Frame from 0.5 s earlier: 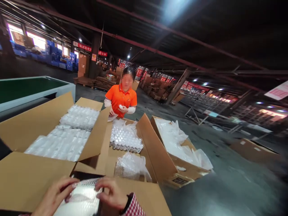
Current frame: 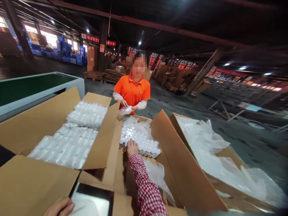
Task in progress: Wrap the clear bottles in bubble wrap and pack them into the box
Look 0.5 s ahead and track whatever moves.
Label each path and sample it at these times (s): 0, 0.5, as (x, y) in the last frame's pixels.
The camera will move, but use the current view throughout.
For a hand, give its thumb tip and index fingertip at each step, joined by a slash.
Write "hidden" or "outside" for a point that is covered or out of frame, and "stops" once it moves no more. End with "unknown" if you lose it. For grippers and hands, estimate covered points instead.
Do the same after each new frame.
bubble wrap pouch: outside (76, 213)

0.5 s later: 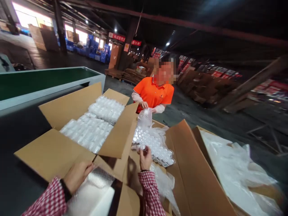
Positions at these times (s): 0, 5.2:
left hand: (94, 167)/(91, 177) outside
right hand: (141, 149)/(144, 147) outside

